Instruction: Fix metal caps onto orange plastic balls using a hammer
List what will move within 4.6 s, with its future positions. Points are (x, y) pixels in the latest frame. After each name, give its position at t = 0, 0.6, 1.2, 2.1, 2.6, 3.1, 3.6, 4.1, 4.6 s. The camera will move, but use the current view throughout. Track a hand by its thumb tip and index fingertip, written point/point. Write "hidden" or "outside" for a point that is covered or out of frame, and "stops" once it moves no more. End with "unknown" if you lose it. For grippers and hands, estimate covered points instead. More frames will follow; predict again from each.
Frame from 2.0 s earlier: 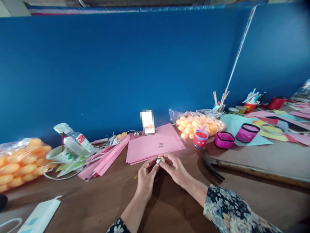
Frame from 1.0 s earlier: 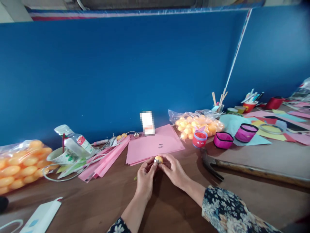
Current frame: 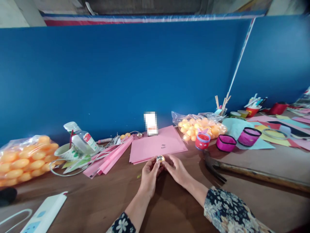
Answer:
right hand: (163, 161)/(160, 157) (163, 161)/(160, 157) (163, 161)/(160, 157) (164, 160)/(162, 155) (164, 159)/(160, 156) (165, 158)/(161, 157) stops

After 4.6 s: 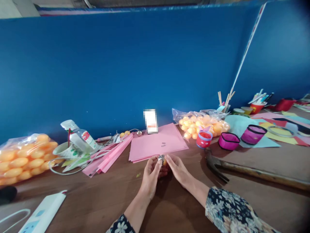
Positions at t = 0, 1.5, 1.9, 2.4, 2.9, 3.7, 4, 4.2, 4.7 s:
orange plastic ball with metal cap: (162, 160) (161, 158) (160, 158) (160, 159) (160, 158) (160, 158) (160, 158) (156, 158) (155, 157)
left hand: (160, 161)/(161, 158) (160, 161)/(159, 155) (159, 159)/(159, 153) (160, 161)/(160, 159) (159, 160)/(161, 158) (159, 160)/(160, 160) (159, 160)/(161, 160) (154, 158)/(158, 159) (151, 157)/(157, 159)
right hand: (167, 155)/(162, 161) (164, 159)/(160, 156) (164, 159)/(161, 157) (163, 161)/(158, 156) (162, 161)/(160, 156) (163, 161)/(160, 155) (162, 162)/(159, 154) (167, 151)/(164, 147) (162, 146)/(162, 147)

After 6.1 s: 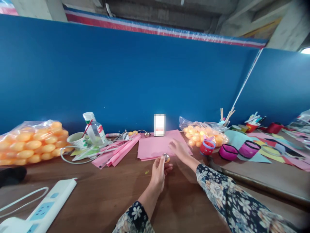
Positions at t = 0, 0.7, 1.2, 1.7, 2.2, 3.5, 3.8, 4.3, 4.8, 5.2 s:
left hand: (164, 156)/(166, 158) (166, 157)/(166, 155) (166, 157)/(166, 154) (164, 156)/(165, 151) (166, 158)/(164, 151) (165, 157)/(163, 150) (166, 158)/(162, 150) (166, 157)/(163, 151) stops
right hand: (170, 145)/(169, 145) (175, 158)/(173, 158) (176, 158)/(176, 159) (178, 156)/(177, 159) (177, 156)/(177, 159) (179, 156)/(178, 159) (178, 156)/(177, 159) (178, 157)/(177, 160) (177, 158)/(176, 161) (176, 157)/(175, 162)

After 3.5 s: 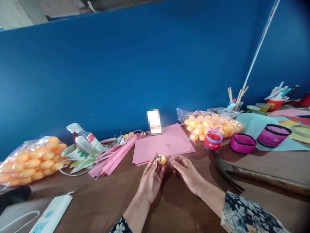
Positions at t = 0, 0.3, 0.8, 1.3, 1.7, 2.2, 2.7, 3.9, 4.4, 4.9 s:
right hand: (172, 160)/(172, 163) (171, 161)/(172, 163) (171, 162)/(171, 164) (169, 163)/(170, 166) stops

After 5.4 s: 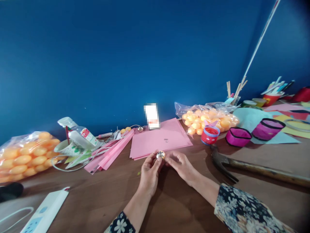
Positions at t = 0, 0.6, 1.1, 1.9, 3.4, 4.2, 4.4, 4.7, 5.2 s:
right hand: (166, 157)/(166, 161) (166, 157)/(166, 160) (166, 158)/(165, 160) (166, 158)/(164, 159) (164, 161)/(164, 155) (165, 160)/(163, 151) stops

